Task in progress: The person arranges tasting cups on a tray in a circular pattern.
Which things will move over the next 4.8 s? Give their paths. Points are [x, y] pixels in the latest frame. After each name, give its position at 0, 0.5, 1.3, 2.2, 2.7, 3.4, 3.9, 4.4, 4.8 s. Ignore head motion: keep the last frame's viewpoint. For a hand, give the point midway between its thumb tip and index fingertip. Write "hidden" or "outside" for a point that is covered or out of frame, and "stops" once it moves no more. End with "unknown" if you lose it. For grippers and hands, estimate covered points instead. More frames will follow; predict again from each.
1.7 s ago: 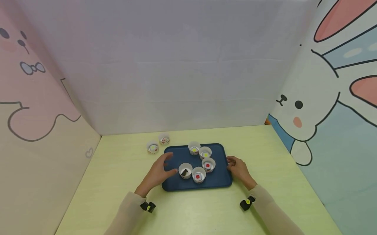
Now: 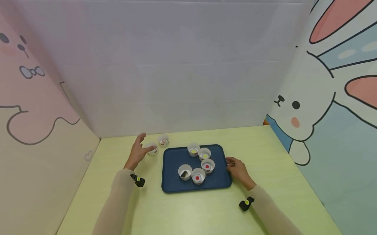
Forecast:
small white tasting cup with a pale yellow-green item: [153, 149] [151, 149] [151, 150] [148, 149] [153, 146] [164, 147] [172, 152] [176, 157] [177, 160]
left hand: [148, 140] [150, 145] [151, 149] [147, 148] [154, 146] [164, 146] [173, 151] [177, 157] [177, 160]

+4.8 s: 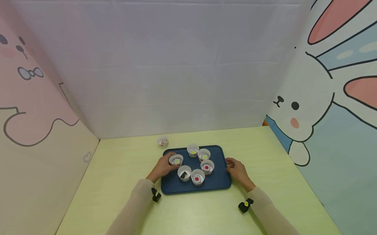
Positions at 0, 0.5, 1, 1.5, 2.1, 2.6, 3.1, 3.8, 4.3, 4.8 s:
left hand: [177, 161] [177, 160] [178, 160] [178, 159] [176, 160] [175, 160] [171, 155] [165, 146] [159, 136] [155, 134]

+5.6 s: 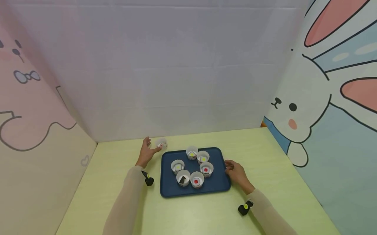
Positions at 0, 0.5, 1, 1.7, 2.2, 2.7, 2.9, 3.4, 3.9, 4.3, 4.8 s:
left hand: [153, 142] [156, 143] [159, 144] [160, 145] [161, 145] [160, 145] [159, 145] [157, 145] [157, 143] [160, 144] [164, 146]

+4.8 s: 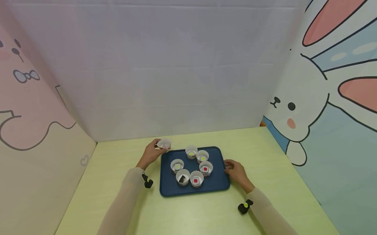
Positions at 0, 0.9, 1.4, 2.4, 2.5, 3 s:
small white tasting cup with a pinkish-red item: [164, 145] [167, 147] [174, 148] [177, 152] stops
left hand: [164, 145] [168, 148] [173, 149] [176, 152] [176, 152] [177, 149]

